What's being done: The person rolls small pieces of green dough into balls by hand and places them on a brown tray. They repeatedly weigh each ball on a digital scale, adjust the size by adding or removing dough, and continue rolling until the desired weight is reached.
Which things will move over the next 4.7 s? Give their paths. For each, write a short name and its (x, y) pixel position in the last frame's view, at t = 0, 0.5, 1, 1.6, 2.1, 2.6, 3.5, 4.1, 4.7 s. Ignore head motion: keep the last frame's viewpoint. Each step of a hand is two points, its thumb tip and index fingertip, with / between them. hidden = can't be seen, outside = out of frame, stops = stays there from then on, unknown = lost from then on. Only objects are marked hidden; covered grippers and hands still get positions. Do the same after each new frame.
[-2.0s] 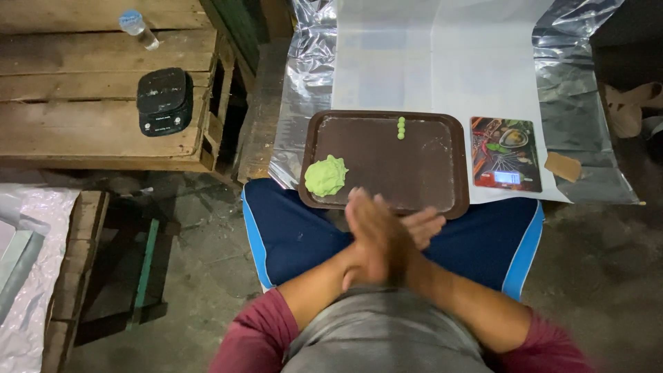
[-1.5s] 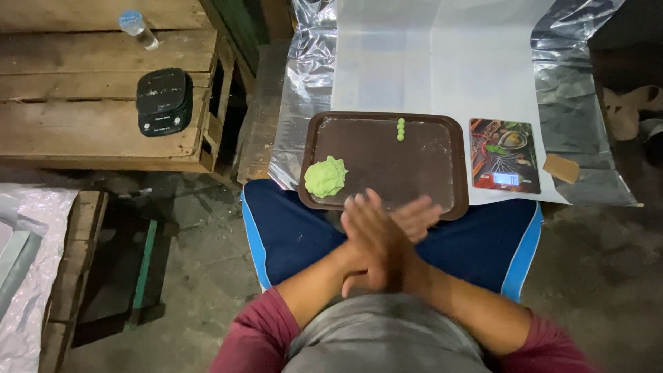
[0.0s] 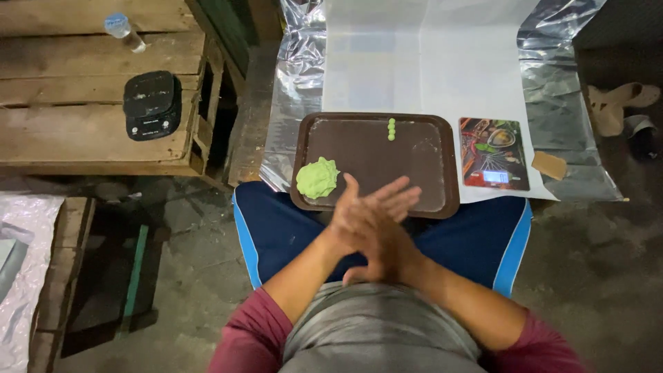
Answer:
left hand: (352, 176)/(406, 178) (340, 171)/(403, 174) (342, 190)/(404, 178) (345, 175)/(395, 169) (345, 197)/(390, 178) (356, 196)/(386, 172) (351, 160)/(400, 170) (333, 219)/(369, 176) (341, 239)/(360, 198)
right hand: (341, 289)/(335, 224) (341, 281)/(337, 221) (341, 279)/(336, 219) (347, 262)/(352, 194) (345, 263)/(351, 199) (350, 258)/(356, 186) (351, 263)/(353, 204) (346, 262)/(353, 184) (338, 281)/(334, 214)

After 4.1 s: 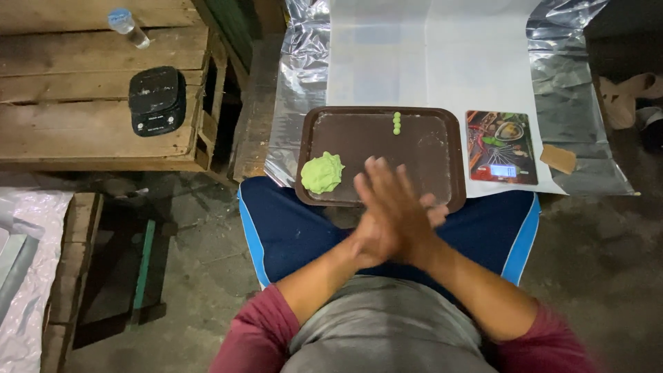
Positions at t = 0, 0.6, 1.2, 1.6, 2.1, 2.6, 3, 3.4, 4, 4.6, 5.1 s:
left hand: (337, 214)/(374, 171) (345, 234)/(365, 193) (356, 171)/(418, 173) (346, 235)/(363, 193) (358, 169)/(423, 176) (354, 170)/(420, 176) (340, 226)/(359, 184) (350, 197)/(395, 176) (349, 167)/(417, 169) (349, 162)/(414, 166) (341, 162)/(396, 160)
right hand: (351, 257)/(358, 180) (342, 276)/(339, 210) (345, 269)/(343, 210) (345, 271)/(341, 207) (342, 279)/(335, 209) (345, 272)/(339, 211) (346, 262)/(342, 198) (342, 271)/(335, 202) (347, 275)/(338, 211) (354, 254)/(354, 188) (356, 247)/(358, 181)

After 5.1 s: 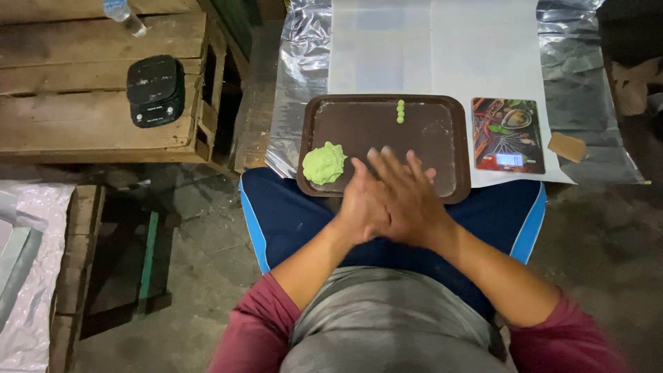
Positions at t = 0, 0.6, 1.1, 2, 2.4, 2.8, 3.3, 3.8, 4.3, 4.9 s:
small green dough ball: hidden hidden (380, 188) (383, 178) (403, 128) stops
left hand: (341, 155)/(398, 152) (352, 212)/(365, 147) (345, 150)/(408, 148) (330, 154)/(376, 146) (304, 161)/(342, 153) (305, 161)/(342, 154) (327, 160)/(319, 138) (338, 170)/(319, 145) stops
right hand: (358, 242)/(359, 174) (368, 228)/(358, 152) (385, 193)/(383, 173) (380, 182)/(385, 173) (398, 134)/(406, 122) (395, 131)/(402, 124) (378, 138)/(382, 132) (329, 157)/(325, 151) (333, 168)/(335, 162) (504, 137)/(501, 135)

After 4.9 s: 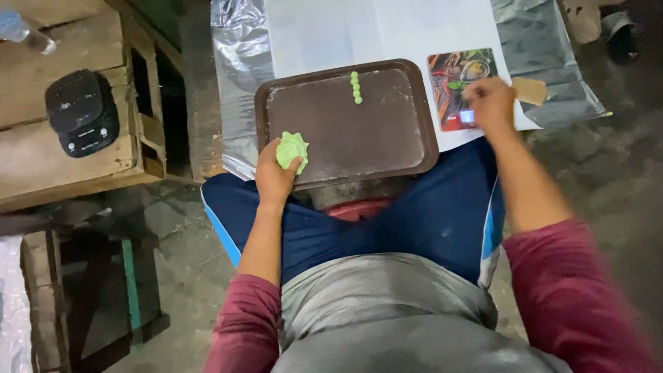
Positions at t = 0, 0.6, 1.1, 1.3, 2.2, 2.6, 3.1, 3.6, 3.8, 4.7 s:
small green dough piece: hidden hidden hidden (505, 70) (494, 75) (490, 77) (496, 76) (492, 77) hidden hidden
right hand: (467, 93)/(465, 92) (501, 98)/(495, 81) (496, 81)/(492, 74) (497, 75)/(494, 71) (482, 89)/(484, 85) (488, 89)/(495, 70) (496, 87)/(495, 74) (494, 91)/(490, 72) (484, 94)/(486, 95) (492, 79)/(492, 77)

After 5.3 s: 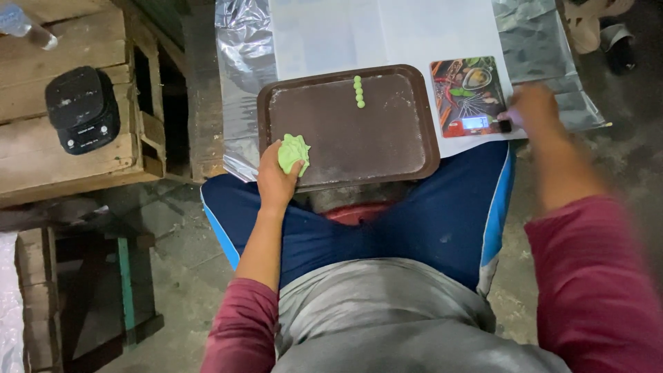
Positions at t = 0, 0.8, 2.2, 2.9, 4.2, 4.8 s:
small green dough piece: hidden (495, 87) (474, 95) (482, 91) (482, 91) (479, 98)
right hand: (500, 117)/(513, 104) (487, 91)/(493, 86) (477, 100)/(474, 92) (498, 87)/(495, 77) (499, 91)/(498, 77) (484, 99)/(481, 94)

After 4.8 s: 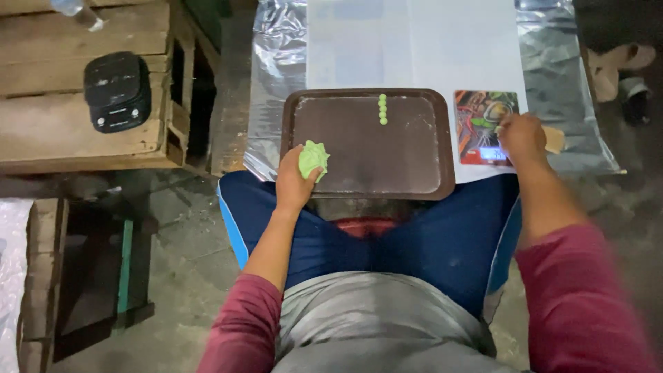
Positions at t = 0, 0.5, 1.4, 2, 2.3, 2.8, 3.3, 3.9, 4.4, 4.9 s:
small green dough piece: (499, 128) (483, 131) (493, 131) (493, 131) (493, 131) (493, 131) (493, 131) (493, 129) (436, 161) (355, 205)
left hand: (321, 168)/(300, 144) (321, 169)/(298, 144) (324, 170)/(305, 142) (323, 171)/(308, 146) (323, 170)/(308, 145) (326, 172)/(309, 145) (326, 172)/(309, 146) (326, 171)/(308, 144) (331, 171)/(308, 138) (341, 169)/(361, 165)
right hand: (504, 130)/(502, 125) (477, 134)/(485, 129) (412, 142)/(412, 136) (318, 161)/(315, 154) (317, 161)/(316, 163) (344, 175)/(342, 169) (381, 182)/(380, 175) (503, 125)/(502, 122) (460, 135)/(457, 133) (349, 203)/(351, 199)

